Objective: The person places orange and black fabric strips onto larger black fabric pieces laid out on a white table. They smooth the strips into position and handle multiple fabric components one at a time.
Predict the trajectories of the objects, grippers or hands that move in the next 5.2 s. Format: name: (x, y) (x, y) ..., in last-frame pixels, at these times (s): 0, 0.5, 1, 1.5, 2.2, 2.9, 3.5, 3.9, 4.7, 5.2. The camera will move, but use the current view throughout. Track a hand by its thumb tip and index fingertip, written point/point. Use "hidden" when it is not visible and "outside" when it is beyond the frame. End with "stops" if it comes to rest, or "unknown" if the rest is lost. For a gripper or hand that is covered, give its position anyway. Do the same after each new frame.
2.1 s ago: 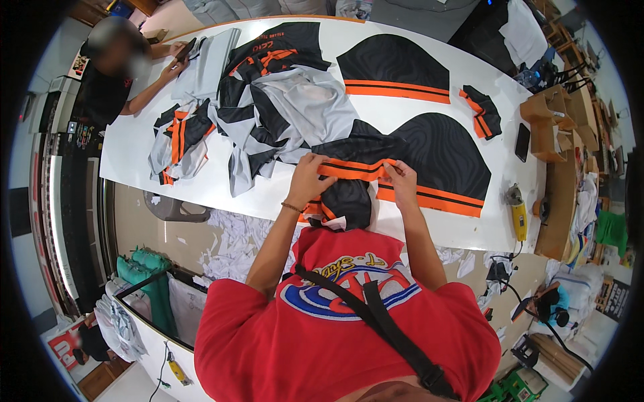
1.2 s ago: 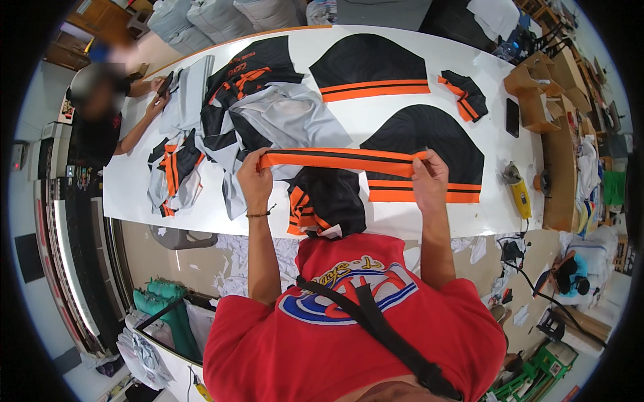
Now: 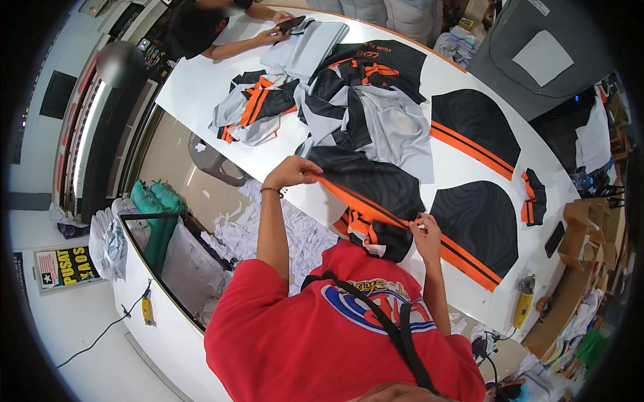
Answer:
black sleeve panel with orange stripes: (364, 186) (364, 194) (364, 194) (364, 194) (364, 194) (364, 194) (364, 194) (364, 194) (396, 230) (391, 213)
black sleeve panel with orange stripes: (267, 100) (268, 98) (269, 92) (403, 155) (475, 211) (450, 207) (428, 182) (388, 199) (372, 190) (364, 148)
left hand: (312, 179)/(317, 168) (250, 111)/(242, 114) (237, 76)/(241, 76) (378, 126)/(391, 108) (433, 228)/(439, 214) (366, 162)/(366, 162) (355, 135)/(364, 125) (319, 180)/(327, 175) (349, 169)/(346, 157) (337, 128)/(339, 129)
right hand: (413, 224)/(416, 225) (446, 220)/(447, 220) (431, 213)/(431, 211) (399, 186)/(426, 153) (483, 216)/(484, 205) (499, 234)/(508, 227) (495, 220)/(499, 210) (433, 246)/(434, 238) (370, 254)/(381, 252) (366, 247)/(372, 222)

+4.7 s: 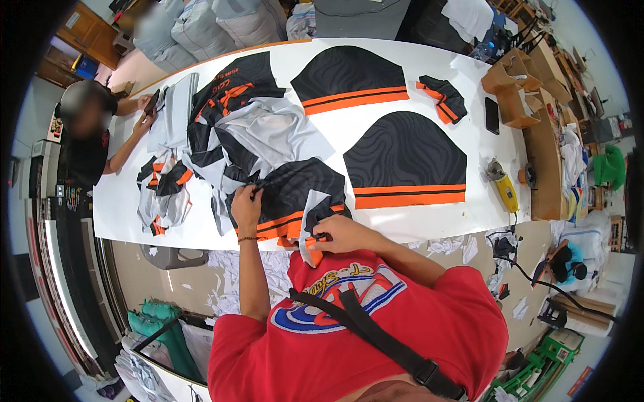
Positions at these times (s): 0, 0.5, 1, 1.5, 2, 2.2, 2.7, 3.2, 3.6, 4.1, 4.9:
black sleeve panel with orange stripes: (320, 216) (313, 204) (318, 218) stops
black sleeve panel with orange stripes: (285, 196) (235, 173) (318, 187) (317, 177) (333, 157) (338, 159) (384, 129) (436, 74) stops
crumpled black and orange sleeve piece: (442, 98) (442, 98) (442, 98) (441, 95) (448, 104) (461, 116) stops
black sleeve panel with orange stripes: (173, 179) (173, 179) (173, 179) (173, 179) (173, 179) (173, 179) (173, 179) (173, 179) (175, 180) (165, 174) (255, 185)
left hand: (260, 191)/(251, 184) (210, 172)/(214, 171) (320, 190)/(321, 184) (293, 175)/(295, 172) (315, 157)/(317, 156) (328, 155)/(330, 154) (341, 163)/(344, 148) (204, 194)/(206, 191) (174, 191)/(168, 195) (150, 186)/(151, 190) (216, 142)/(210, 142)
right hand: (313, 250)/(325, 242) (309, 247)/(300, 222) (325, 194)/(321, 176) (431, 106)/(440, 96) (436, 115)/(444, 109) (445, 124)/(460, 122) (401, 124)/(389, 111) (439, 85)/(448, 82) (419, 123)/(419, 120) (407, 130)/(406, 127) (297, 181)/(287, 169)

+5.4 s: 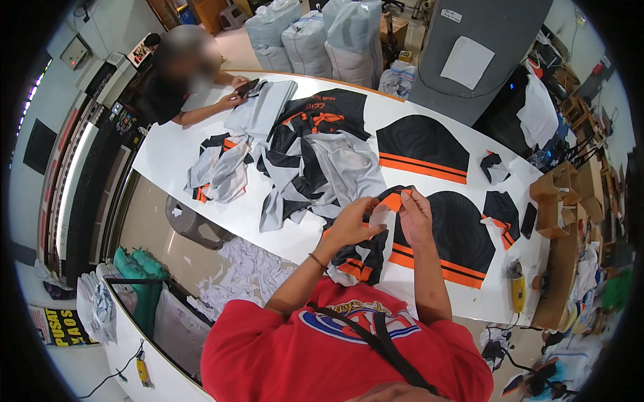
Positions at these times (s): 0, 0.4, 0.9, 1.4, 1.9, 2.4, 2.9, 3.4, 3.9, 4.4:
black sleeve panel with orange stripes: (387, 206) (391, 189) (381, 218) (385, 221) (402, 236) (498, 165) stops
black sleeve panel with orange stripes: hidden hidden hidden hidden hidden (234, 161) (225, 167) (254, 147) (346, 234) (378, 249)
left hand: (383, 218)/(377, 208) (347, 186)/(348, 181) (322, 216)/(324, 213) (339, 214)/(338, 213) (380, 235)/(388, 228) (306, 196)/(306, 192) (227, 180)/(213, 181) (248, 162)/(246, 156) (315, 207)/(323, 187) (367, 246)/(372, 236)
right hand: (405, 194)/(396, 194) (446, 176)/(437, 172) (447, 229)/(445, 228) (432, 237)/(432, 234) (411, 229)/(409, 216) (502, 168)/(515, 160) (464, 218)/(465, 213) (447, 219)/(449, 212) (366, 241)/(362, 220) (383, 249)/(386, 242)

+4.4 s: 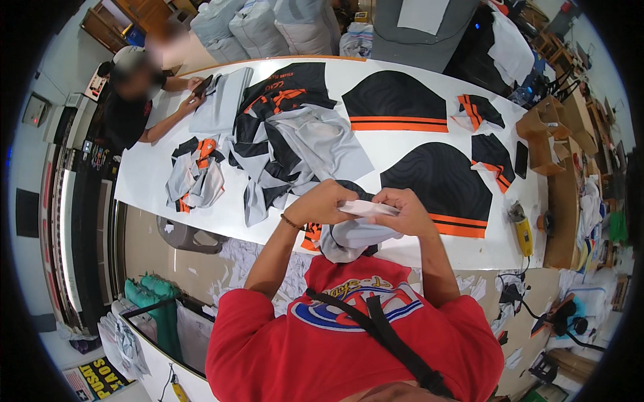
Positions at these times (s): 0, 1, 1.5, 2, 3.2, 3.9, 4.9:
black sleeve panel with orange stripes: (360, 223) (390, 76) (390, 82) (394, 96) (396, 106) stops
left hand: (353, 219)/(357, 207) (328, 64)/(326, 59) (356, 107)/(351, 101) (352, 123)/(351, 120) (353, 129)/(349, 127) (316, 127)/(314, 127) (408, 305)/(377, 317)
right hand: (371, 219)/(373, 210) (453, 83)/(448, 74) (440, 103)/(437, 98) (441, 119)/(444, 112) (446, 132)/(449, 126) (432, 206)/(432, 204) (412, 248)/(413, 261)

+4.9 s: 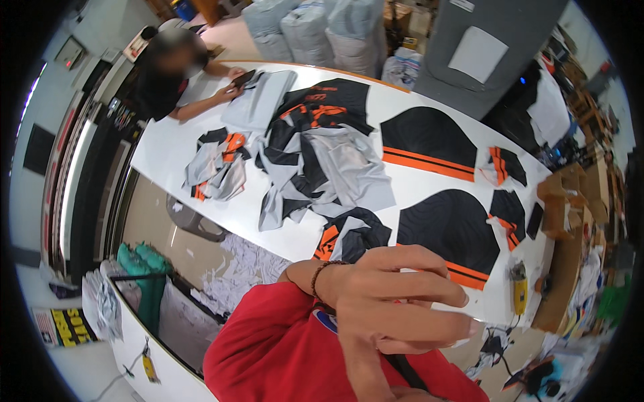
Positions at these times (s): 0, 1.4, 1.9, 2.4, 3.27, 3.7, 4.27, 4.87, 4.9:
black sleeve panel with orange stripes: (219, 176) (215, 173) (301, 155) (387, 247) (385, 258) (378, 252) (384, 250) (417, 222) (420, 223)
left hand: (417, 360)/(408, 379) (196, 144)/(190, 146) (288, 110)/(290, 108) (411, 216)/(406, 216) (389, 239)/(405, 225) (381, 226)/(386, 222) (381, 242)/(375, 234) (385, 188)/(396, 177) (384, 188)/(395, 178)
right hand: (413, 285)/(411, 298) (411, 285)/(403, 300) (413, 282)/(407, 297) (410, 276)/(407, 282) (399, 253)/(406, 247) (390, 256)/(392, 248) (398, 261)/(402, 252) (434, 264)/(441, 257) (440, 264)/(446, 260)

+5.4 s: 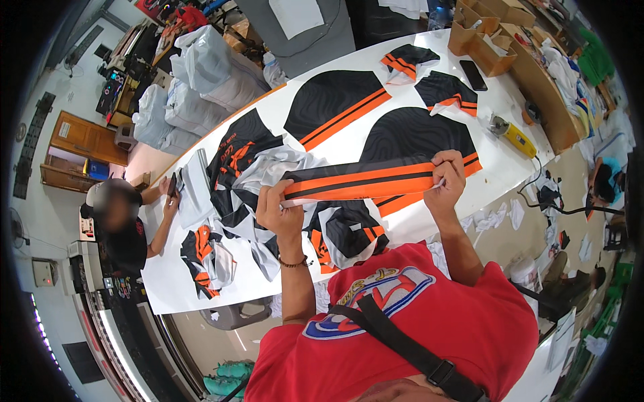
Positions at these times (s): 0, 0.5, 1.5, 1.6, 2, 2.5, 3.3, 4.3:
black sleeve panel with orange stripes: (360, 181) (363, 193) (350, 235) stops
black sleeve panel with orange stripes: (221, 263) (221, 263) (219, 263) (218, 261) (197, 256) (269, 235) (298, 235) (292, 229)
left hand: (292, 186)/(287, 182) (301, 205)/(296, 192) (240, 253)/(233, 257) (237, 254)/(234, 258) (187, 259)/(189, 255) (271, 214)/(274, 213) (285, 220)/(282, 207) (267, 225)/(251, 210)
right hand: (429, 173)/(440, 180) (421, 183)/(429, 177) (381, 203)/(377, 194) (380, 203)/(375, 194) (351, 224)/(347, 218) (323, 227)/(322, 215) (393, 163)/(376, 154) (391, 178)/(383, 171)

